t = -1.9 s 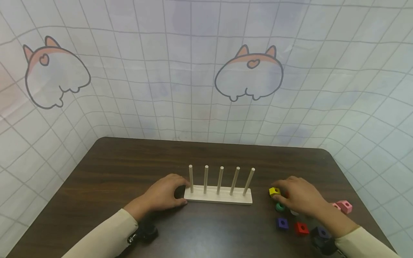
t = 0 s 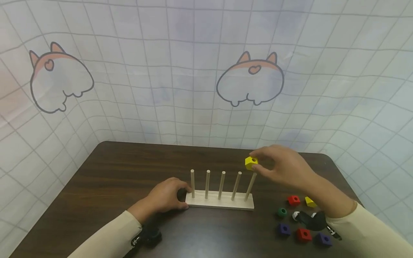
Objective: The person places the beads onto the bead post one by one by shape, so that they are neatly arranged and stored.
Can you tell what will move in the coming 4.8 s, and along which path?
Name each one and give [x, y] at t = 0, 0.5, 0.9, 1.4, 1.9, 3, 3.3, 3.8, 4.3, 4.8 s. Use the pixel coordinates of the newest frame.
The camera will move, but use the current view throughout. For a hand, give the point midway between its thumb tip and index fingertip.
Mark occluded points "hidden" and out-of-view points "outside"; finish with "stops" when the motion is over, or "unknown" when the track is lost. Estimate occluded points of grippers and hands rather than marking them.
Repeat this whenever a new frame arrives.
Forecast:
yellow trapezoid bead: [251, 163] [237, 164] [228, 165] [216, 166] [204, 166] [191, 169] [191, 170] [192, 175] [192, 179] [192, 186]
right hand: [249, 162] [236, 162] [227, 162] [216, 163] [205, 164] [190, 167] [190, 168] [191, 170] [198, 166] [202, 172]

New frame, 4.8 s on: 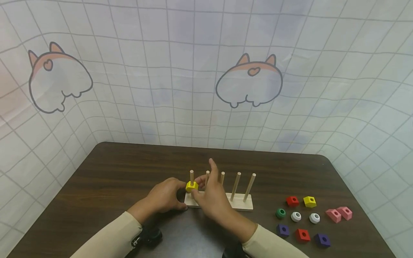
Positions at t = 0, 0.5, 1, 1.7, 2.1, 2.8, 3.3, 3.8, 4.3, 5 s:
yellow trapezoid bead: [192, 187] [191, 192] [192, 195] stops
red hexagonal bead: [292, 201] [292, 201] [292, 201] [292, 201] [292, 201] [292, 201] [292, 201] [292, 201] [292, 200] [283, 183]
right hand: [201, 173] [200, 179] [200, 181] [213, 202] [236, 205] [271, 217] [276, 222] [288, 198] [287, 198] [278, 182]

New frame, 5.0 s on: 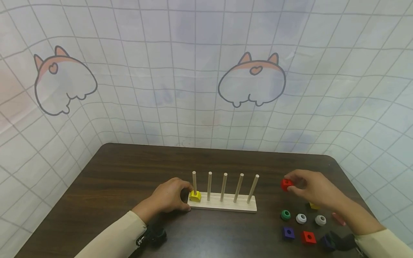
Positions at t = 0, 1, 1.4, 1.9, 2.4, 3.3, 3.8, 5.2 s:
red hexagonal bead: [287, 184] [263, 163] [250, 161] [235, 162] [221, 164] [197, 167] [194, 170] [195, 190]
right hand: [283, 183] [260, 162] [249, 160] [234, 161] [221, 163] [199, 166] [194, 168] [203, 176]

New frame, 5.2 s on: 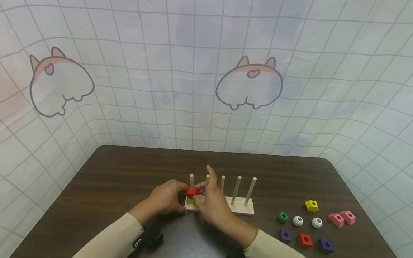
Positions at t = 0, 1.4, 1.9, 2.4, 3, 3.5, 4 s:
yellow trapezoid bead: [312, 206] [312, 206] [312, 206] [312, 206] [312, 205] [306, 203] [287, 192]
right hand: [201, 178] [247, 198] [279, 194] [301, 197] [306, 203] [299, 200] [281, 189]

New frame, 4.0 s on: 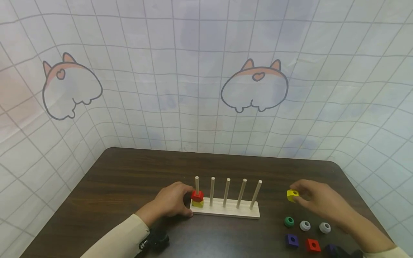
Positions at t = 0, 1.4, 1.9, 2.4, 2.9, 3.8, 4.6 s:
yellow trapezoid bead: [293, 196] [255, 171] [241, 172] [227, 172] [214, 172] [197, 174] [197, 184]
right hand: [287, 193] [252, 169] [239, 170] [225, 170] [213, 170] [195, 171] [196, 173]

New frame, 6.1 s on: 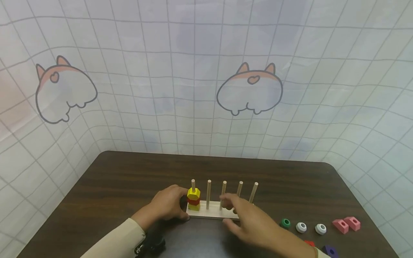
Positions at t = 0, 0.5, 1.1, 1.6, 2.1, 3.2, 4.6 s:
green round bead: [285, 224] [285, 224] [285, 224] [285, 224] [285, 223] [275, 204] [251, 177]
right hand: [221, 204] [262, 208] [287, 210] [284, 219] [280, 221] [271, 203] [248, 178]

